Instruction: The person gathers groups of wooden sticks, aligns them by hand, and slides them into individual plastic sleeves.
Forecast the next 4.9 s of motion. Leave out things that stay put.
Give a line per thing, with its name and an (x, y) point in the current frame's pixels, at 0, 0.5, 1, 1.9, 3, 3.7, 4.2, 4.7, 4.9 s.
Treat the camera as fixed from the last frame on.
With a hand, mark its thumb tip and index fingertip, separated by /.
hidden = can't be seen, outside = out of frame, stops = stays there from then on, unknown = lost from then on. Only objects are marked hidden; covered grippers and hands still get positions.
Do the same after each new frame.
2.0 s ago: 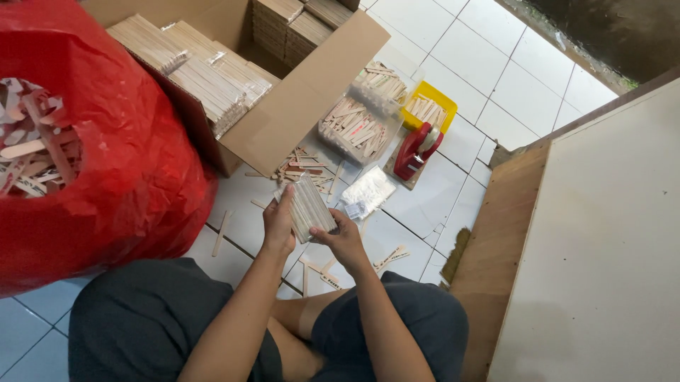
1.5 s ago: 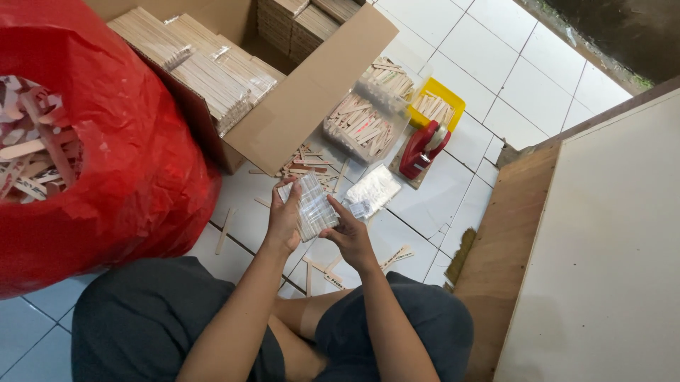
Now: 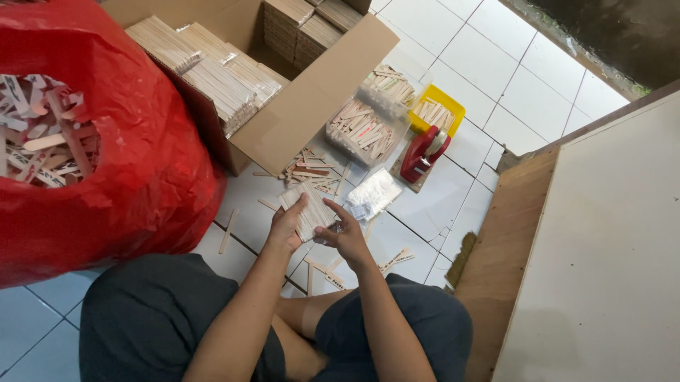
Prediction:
clear plastic sleeve of wooden sticks: (309, 210) (306, 210) (300, 191) (250, 169) (255, 173) (258, 173) (262, 162) stops
left hand: (304, 195)/(301, 194) (282, 186)/(294, 187) (290, 165)/(301, 172) (249, 151)/(246, 150) (255, 157)/(249, 156) (257, 155)/(253, 154) (258, 143)/(255, 143) stops
right hand: (314, 230)/(324, 201) (324, 220)/(321, 220) (342, 202)/(330, 200) (301, 220)/(304, 216) (313, 210)/(304, 215) (327, 213)/(326, 205) (317, 192)/(316, 189) (318, 179)/(315, 180) (316, 172)/(313, 174)

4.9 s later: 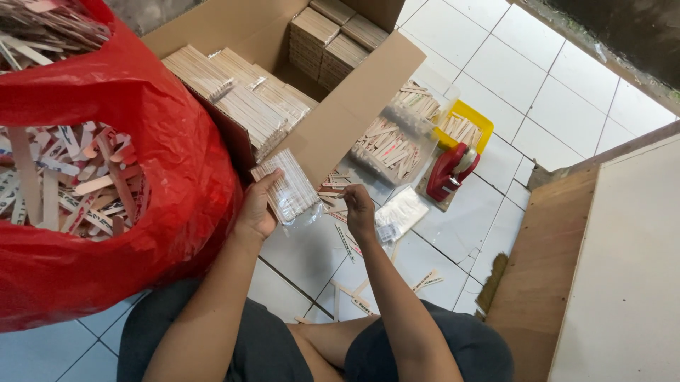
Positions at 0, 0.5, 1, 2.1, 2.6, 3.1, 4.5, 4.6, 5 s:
clear plastic sleeve of wooden sticks: (287, 187) (295, 188) (295, 206) (296, 204) stops
printed wooden stick: (339, 189) (350, 198) (330, 245) stops
left hand: (285, 169)/(283, 169) (300, 182)/(288, 174) (303, 194)/(286, 190) (313, 195)/(286, 187) stops
right hand: (344, 192)/(341, 195) (357, 205)/(353, 199) (335, 251)/(331, 249) (332, 251)/(327, 246) (330, 251)/(325, 244) (332, 242)/(332, 264) (334, 245)/(334, 266) (332, 244)/(333, 265) (328, 242)/(333, 264)

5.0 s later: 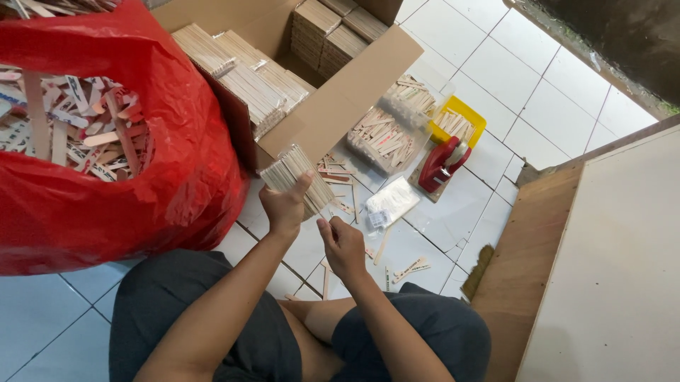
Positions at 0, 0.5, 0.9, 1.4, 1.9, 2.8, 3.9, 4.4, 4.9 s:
clear plastic sleeve of wooden sticks: (299, 181) (299, 183) (297, 182) (305, 184) (303, 182) (300, 182) (317, 177) stops
printed wooden stick: (324, 218) (324, 217) (323, 218) (327, 219) (326, 217) (327, 218) (337, 209) stops
left hand: (315, 175)/(289, 163) (315, 178)/(289, 165) (311, 177)/(286, 165) (328, 188)/(304, 173) (325, 185)/(303, 170) (316, 177)/(294, 166) (340, 201)/(324, 181) (346, 207)/(324, 181) (347, 206)/(325, 181)
right hand: (322, 217)/(326, 239) (326, 217)/(325, 234) (324, 220)/(323, 237) (327, 212)/(329, 243) (327, 217)/(330, 251) (328, 218)/(329, 230) (337, 213)/(335, 216) (336, 217)/(336, 220) (336, 219)/(338, 222)

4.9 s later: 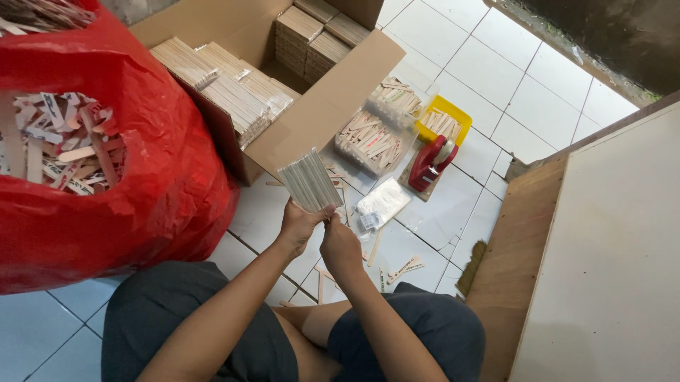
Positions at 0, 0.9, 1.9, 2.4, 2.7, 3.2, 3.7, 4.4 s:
left hand: (336, 210)/(313, 187) (330, 196)/(318, 183) (282, 150)/(286, 162) (289, 161)/(295, 171) (291, 160)/(298, 171) (302, 168)/(298, 170) (325, 189)/(315, 183) (329, 192)/(318, 180)
right hand: (326, 223)/(328, 227) (337, 225)/(336, 232) (323, 231)/(325, 241) (324, 230)/(323, 239) (326, 227)/(324, 237) (329, 220)/(328, 229) (333, 219)/(333, 225) (335, 225)/(334, 233)

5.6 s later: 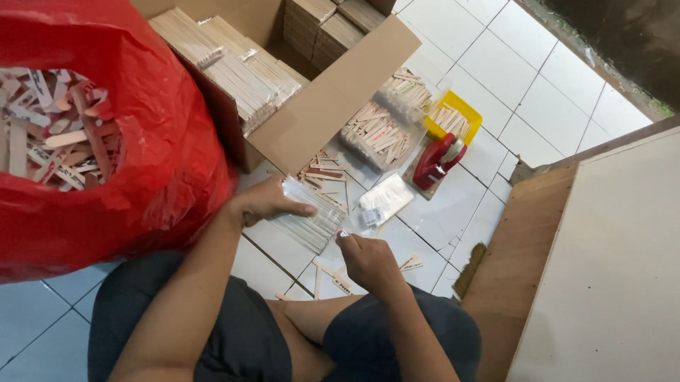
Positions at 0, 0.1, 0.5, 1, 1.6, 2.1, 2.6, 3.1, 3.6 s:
clear plastic sleeve of wooden sticks: (312, 215) (312, 222) (315, 230) (312, 219) (319, 226) (323, 223) (325, 225) (322, 227) (325, 219)
printed wooden stick: (343, 233) (343, 239) (347, 240) (351, 239) (359, 242) (358, 233) (364, 237) (357, 238) hidden
left hand: (316, 214)/(313, 197) (316, 222)/(313, 208) (320, 229)/(317, 216) (312, 197)/(309, 201) (320, 207)/(314, 213) (326, 202)/(319, 206) (328, 207)/(322, 212) (324, 206)/(319, 210) (313, 238)/(326, 208)
right hand: (342, 238)/(342, 243) (344, 243)/(343, 247) (348, 247)/(344, 249) (357, 234)/(356, 235) (383, 233)/(367, 240) (365, 226)/(356, 236) (380, 223)/(367, 236) (356, 240)/(356, 246) (326, 243)/(337, 193)

